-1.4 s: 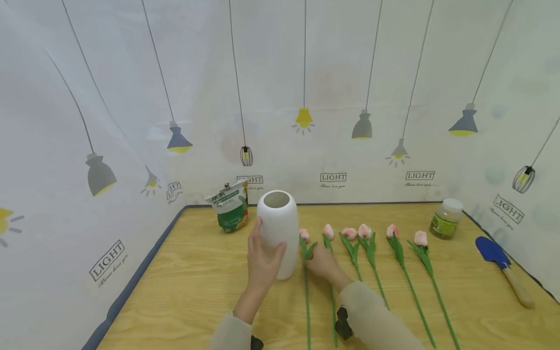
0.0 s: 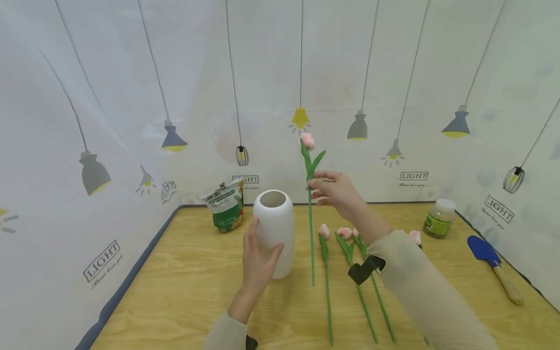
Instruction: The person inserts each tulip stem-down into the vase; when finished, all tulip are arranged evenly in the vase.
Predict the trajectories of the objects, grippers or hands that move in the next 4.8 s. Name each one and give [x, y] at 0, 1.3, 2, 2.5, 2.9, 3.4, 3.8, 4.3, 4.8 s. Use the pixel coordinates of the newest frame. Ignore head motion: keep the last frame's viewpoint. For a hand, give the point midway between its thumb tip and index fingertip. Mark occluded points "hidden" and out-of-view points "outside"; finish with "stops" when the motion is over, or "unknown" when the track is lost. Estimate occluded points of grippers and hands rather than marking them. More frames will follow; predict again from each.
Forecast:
pink tulip: [310, 190] [293, 138] [280, 184] [264, 189] stops
right hand: [309, 179] [295, 136] [283, 193] [297, 197] [328, 236] [324, 256] stops

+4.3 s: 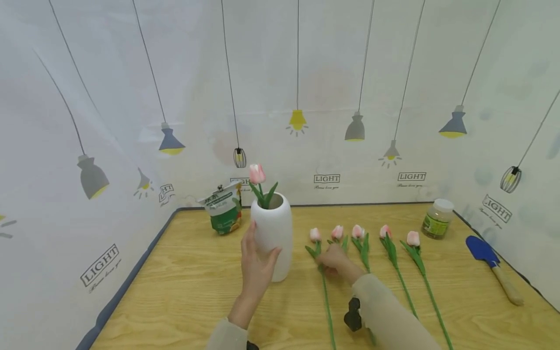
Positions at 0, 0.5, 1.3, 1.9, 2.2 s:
pale pink tulip: [321, 267] [323, 267] [336, 208] [326, 155] [326, 114]
right hand: [320, 258] [322, 254] [334, 199] [326, 148] [325, 112]

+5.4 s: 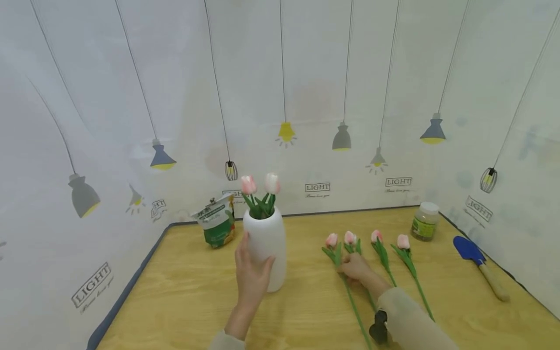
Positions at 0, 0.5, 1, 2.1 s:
pink tulip: [341, 271] [342, 254] [341, 215] [302, 118]
right hand: [339, 263] [339, 243] [341, 205] [304, 118]

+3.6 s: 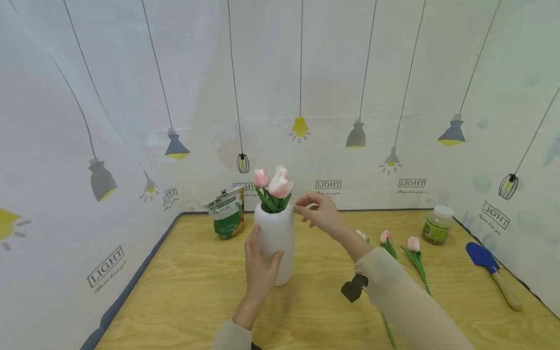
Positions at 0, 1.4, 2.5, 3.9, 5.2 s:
pink tulip: [362, 238] [366, 267] [357, 261] [308, 150] [281, 191]
right hand: [296, 205] [362, 260] [352, 249] [308, 141] [281, 195]

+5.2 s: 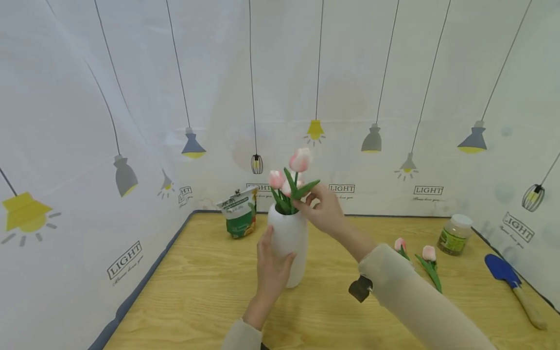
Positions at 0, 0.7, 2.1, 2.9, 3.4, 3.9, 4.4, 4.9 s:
pink tulip: [403, 251] [403, 251] [403, 251] [411, 275] [409, 275] [392, 253] [377, 199] [349, 149]
right hand: [296, 197] [295, 205] [357, 213] [407, 273] [404, 272] [383, 238] [369, 187] [346, 141]

